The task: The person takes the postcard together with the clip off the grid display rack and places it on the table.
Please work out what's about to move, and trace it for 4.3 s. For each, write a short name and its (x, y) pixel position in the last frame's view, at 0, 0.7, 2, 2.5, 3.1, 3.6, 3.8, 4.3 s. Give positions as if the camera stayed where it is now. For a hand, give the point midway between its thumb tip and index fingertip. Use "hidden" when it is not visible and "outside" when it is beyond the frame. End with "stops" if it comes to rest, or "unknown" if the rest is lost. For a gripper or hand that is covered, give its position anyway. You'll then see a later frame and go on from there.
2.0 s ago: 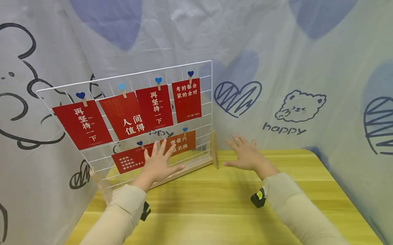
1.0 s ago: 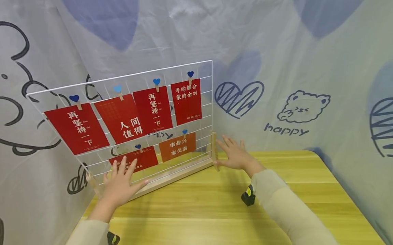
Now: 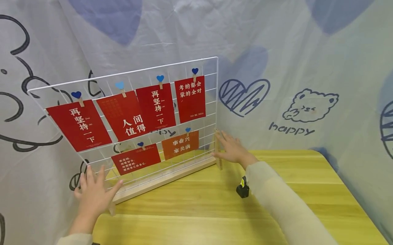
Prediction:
left hand: (116, 169) (112, 169) (108, 165) (107, 167) stops
right hand: (211, 142) (209, 140) (207, 135) stops

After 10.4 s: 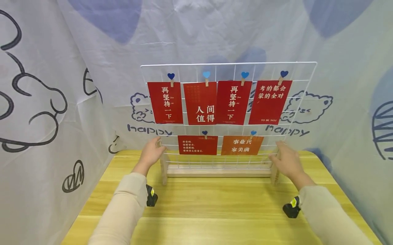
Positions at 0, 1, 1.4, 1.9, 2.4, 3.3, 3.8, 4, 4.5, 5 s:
left hand: (164, 140) (158, 129) (156, 126) (155, 124) (155, 122) (154, 121) (153, 120) (152, 120) (153, 120) (155, 116)
right hand: (267, 146) (229, 141) (217, 133) (210, 120) (201, 111) (185, 86) (173, 79) (170, 78) stops

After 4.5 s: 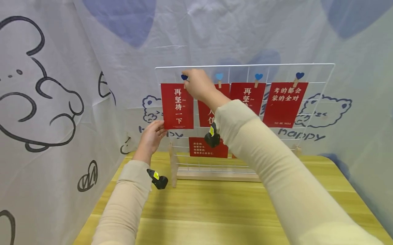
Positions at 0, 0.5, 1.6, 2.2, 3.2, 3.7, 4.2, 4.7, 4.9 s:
red postcard reading 再坚持一下: (177, 106) (178, 106) (174, 105) (178, 110) (179, 119) (180, 122) (178, 130) (178, 141) (177, 144)
wooden clip with dark blue heart: (184, 80) (184, 81) (185, 82) (190, 84) (217, 101) (237, 114) (251, 129) (263, 144) (268, 150)
left hand: (165, 121) (167, 118) (162, 115) (165, 120) (168, 128) (168, 130) (167, 139) (166, 147) (165, 151)
right hand: (181, 79) (182, 80) (186, 81) (191, 83) (220, 100) (238, 112) (251, 126) (263, 140) (267, 146)

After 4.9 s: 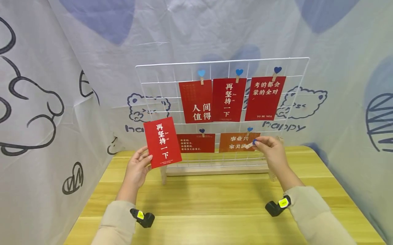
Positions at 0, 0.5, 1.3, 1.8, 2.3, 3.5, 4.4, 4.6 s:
red postcard reading 再坚持一下: (163, 142) (162, 155) (166, 178) (166, 186) (167, 194) (168, 199) (166, 202) (166, 202)
wooden clip with dark blue heart: (252, 144) (263, 157) (273, 173) (275, 180) (276, 187) (276, 195) stops
left hand: (151, 149) (151, 160) (155, 181) (155, 189) (156, 196) (156, 196) (152, 195) (152, 194)
right hand: (251, 140) (261, 153) (272, 168) (273, 174) (273, 180) (274, 189) (275, 189) (277, 186)

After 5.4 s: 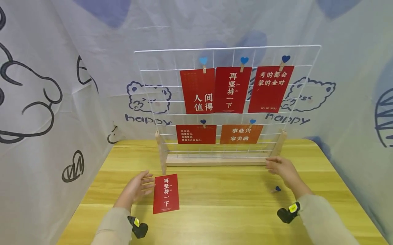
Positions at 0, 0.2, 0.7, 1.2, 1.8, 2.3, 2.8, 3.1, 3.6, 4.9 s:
left hand: (151, 169) (154, 163) (157, 151) (162, 139) (169, 126) (173, 116) (176, 104) (178, 101) (179, 99) (186, 100)
right hand: (261, 157) (258, 151) (250, 136) (240, 122) (231, 104) (225, 91) (217, 76) (212, 69) (206, 62) (200, 60)

